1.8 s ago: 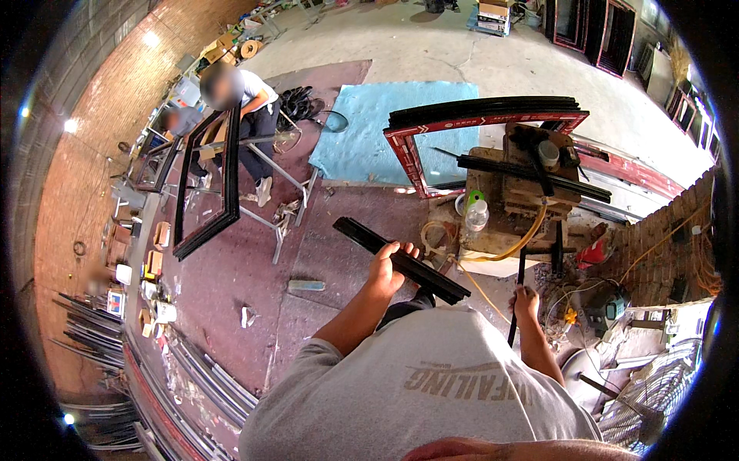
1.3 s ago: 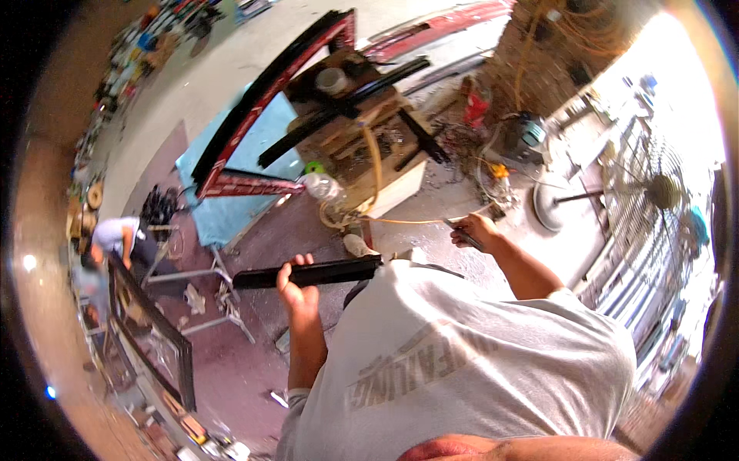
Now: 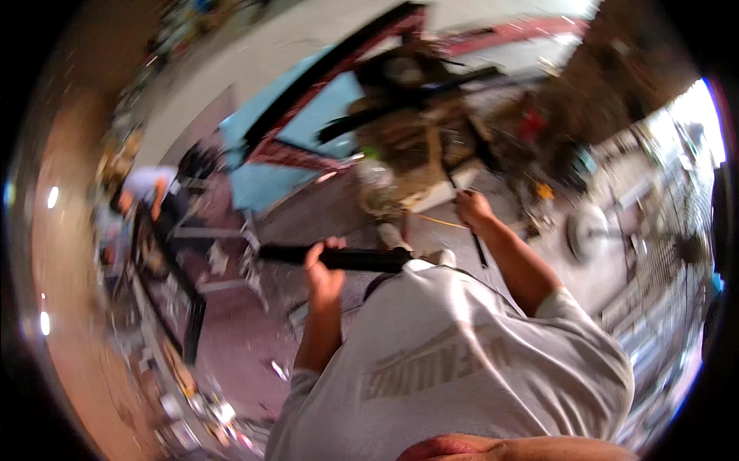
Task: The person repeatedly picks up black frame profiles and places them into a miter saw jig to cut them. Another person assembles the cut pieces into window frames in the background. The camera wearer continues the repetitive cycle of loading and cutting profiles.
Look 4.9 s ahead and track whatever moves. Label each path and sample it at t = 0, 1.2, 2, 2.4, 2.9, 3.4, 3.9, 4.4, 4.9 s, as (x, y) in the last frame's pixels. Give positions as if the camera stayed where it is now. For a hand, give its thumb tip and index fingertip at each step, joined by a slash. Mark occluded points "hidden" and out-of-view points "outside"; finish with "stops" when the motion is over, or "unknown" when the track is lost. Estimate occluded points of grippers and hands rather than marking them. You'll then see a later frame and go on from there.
bundle of black profiles: (334, 257) (325, 239) (321, 251) (325, 259) (334, 264) (332, 265) (329, 258) (330, 249) (330, 248)
thin black profile strip: (466, 217) (472, 198) (469, 197) (472, 197) (475, 209) (470, 211) (458, 205) (458, 205) (486, 128)
left hand: (320, 245)/(324, 245) (312, 228)/(316, 228) (307, 242)/(310, 245) (312, 249)/(313, 252) (320, 254)/(322, 256) (316, 255)/(321, 253) (306, 249)/(313, 243) (307, 237)/(315, 231) (307, 234)/(315, 227)
right hand: (457, 189)/(453, 198) (468, 185)/(468, 197) (465, 182)/(464, 193) (465, 181)/(466, 192) (472, 202)/(472, 211) (472, 216)/(471, 222) (465, 226)/(462, 232) (474, 241)/(471, 247) (503, 164)/(503, 159)

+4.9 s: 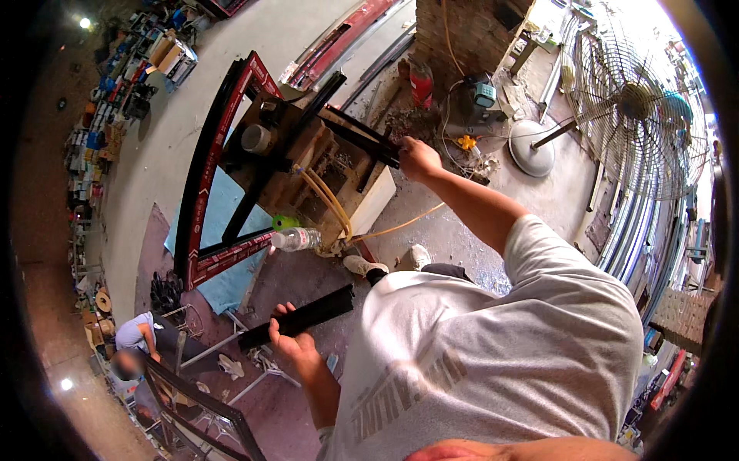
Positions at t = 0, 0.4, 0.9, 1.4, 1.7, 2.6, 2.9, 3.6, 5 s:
bundle of black profiles: (298, 319) (300, 323) (296, 305) (299, 323) (308, 335) (305, 331) (306, 334) (288, 318) (292, 325)
thin black profile strip: hidden hidden hidden (329, 245) (406, 221) (368, 197) (369, 196) (407, 207) (402, 204)
left hand: (272, 319)/(276, 309) (277, 321)/(282, 314) (285, 299)/(286, 292) (285, 319)/(283, 312) (290, 333)/(287, 330) (283, 331)/(279, 327) (288, 332)/(285, 328) (274, 314)/(273, 313) (277, 324)/(279, 324)
right hand: (405, 153)/(403, 147) (387, 147)/(388, 142) (337, 286)/(331, 279) (374, 251)/(368, 251) (443, 232)/(450, 237) (380, 202)/(388, 210) (380, 204)/(386, 207) (376, 183)/(382, 192) (375, 186)/(381, 193)

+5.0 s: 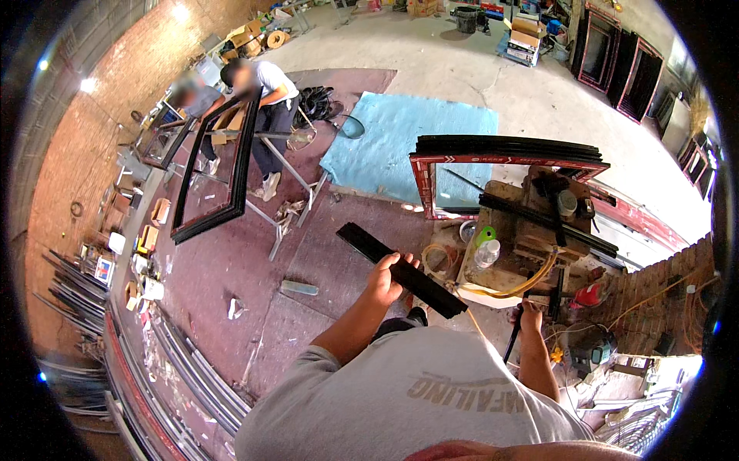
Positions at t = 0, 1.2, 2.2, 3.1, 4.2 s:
bundle of black profiles: (402, 270) (399, 281) (403, 282) (389, 280) (402, 261)
thin black profile strip: (516, 326) (515, 326) (525, 374) (517, 296) (513, 325)
left hand: (398, 255)/(398, 256) (394, 266)/(394, 268) (402, 265)/(402, 269) (384, 261)/(384, 259) (399, 244)/(398, 247)
right hand: (525, 299)/(521, 306) (522, 305)/(517, 312) (527, 363)/(525, 366) (515, 309)/(506, 320) (523, 302)/(515, 312)

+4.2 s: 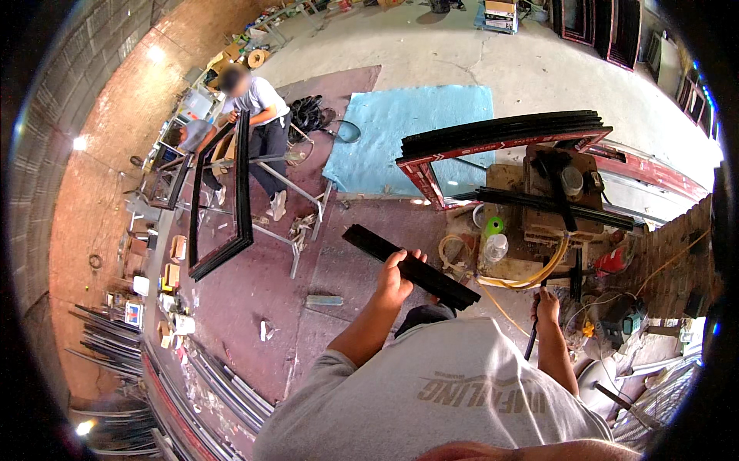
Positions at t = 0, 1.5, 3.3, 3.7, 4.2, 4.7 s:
bundle of black profiles: (411, 267) (404, 277) (428, 284) (424, 280) (420, 280) (418, 282)
thin black profile strip: (537, 311) (536, 313) (528, 297) (539, 327) (578, 256) (577, 257)
left hand: (405, 252)/(404, 255) (397, 261)/(397, 262) (423, 264)/(427, 260) (417, 260)/(422, 258) (415, 260)/(420, 258) (408, 261)/(413, 260)
right hand: (544, 286)/(537, 298) (541, 288)/(536, 294) (516, 337)/(513, 339) (523, 366)/(516, 370) (575, 284)/(575, 284) (580, 284)/(582, 283)

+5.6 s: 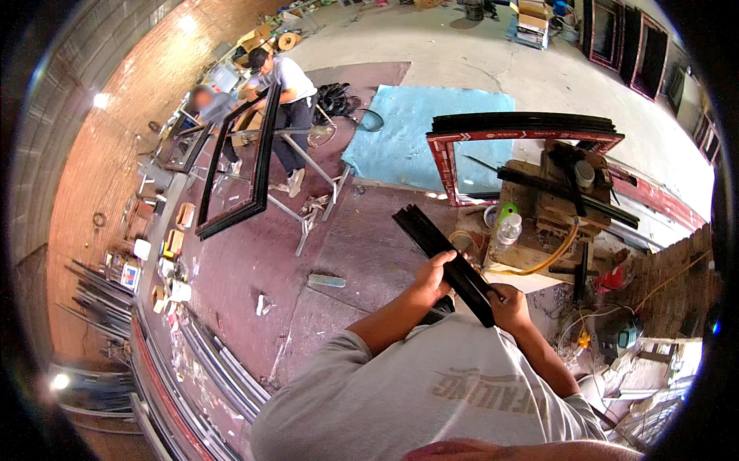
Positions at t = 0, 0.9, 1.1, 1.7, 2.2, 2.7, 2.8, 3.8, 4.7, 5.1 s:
bundle of black profiles: (448, 263) (442, 268) (435, 265) (405, 255) (407, 253) (408, 253) (408, 253) (420, 234) (410, 231) (405, 237)
thin black profile strip: hidden (464, 268) (475, 279) (527, 331) (532, 288) (539, 280) (539, 279) (541, 315) (547, 303) (546, 306)
left hand: (454, 251)/(463, 252) (443, 256)/(452, 255) (438, 249)/(447, 250) (396, 235)/(403, 235) (400, 231)/(408, 232) (402, 232)/(408, 233) (403, 232)/(409, 233) (418, 220)/(422, 222) (406, 219)/(412, 221) (397, 227)/(401, 228)
right hand: (493, 293)/(490, 288) (504, 308)/(501, 300) (514, 320)/(509, 315) (521, 365)/(510, 375) (527, 316)/(517, 326) (537, 297)/(530, 305) (536, 298)/(529, 305) (549, 286)/(543, 296) (553, 282)/(546, 293) (549, 281)/(543, 290)

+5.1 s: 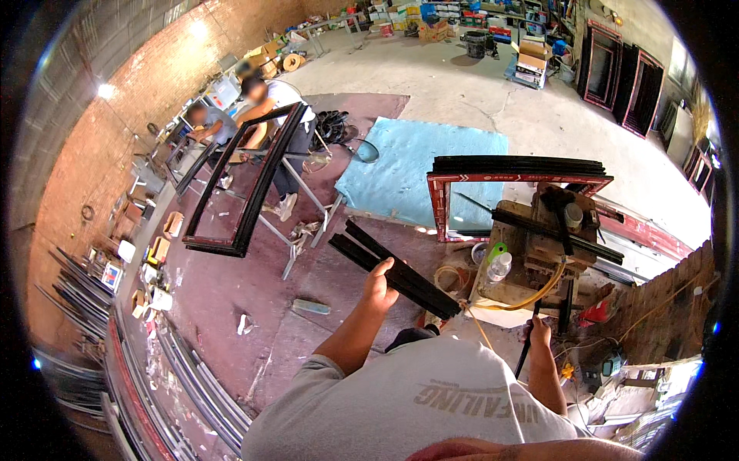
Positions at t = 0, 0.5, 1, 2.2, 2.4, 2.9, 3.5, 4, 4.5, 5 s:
bundle of black profiles: (395, 272) (390, 289) (390, 289) (397, 286) (405, 291) (394, 284) (398, 282) (403, 275) (413, 260) (407, 267)
thin black profile strip: (528, 338) (525, 339) (529, 337) (516, 345) (517, 372) (518, 355) (524, 324) (514, 334) (518, 334) (520, 335)
left hand: (388, 262)/(391, 263) (385, 274)/(392, 276) (383, 279)/(391, 279) (393, 273)/(401, 274) (395, 273)/(402, 274) (389, 264)/(396, 265) (395, 264)/(401, 263) (399, 257)/(404, 257) (409, 241)/(414, 242) (402, 249)/(407, 249)
right hand: (531, 314)/(524, 323) (530, 319)/(526, 326) (532, 318)/(528, 326) (516, 352)/(514, 351) (521, 368)/(516, 373) (519, 347)/(514, 348) (526, 321)/(519, 327) (523, 307)/(515, 315) (526, 309)/(520, 316) (528, 310)/(522, 314)

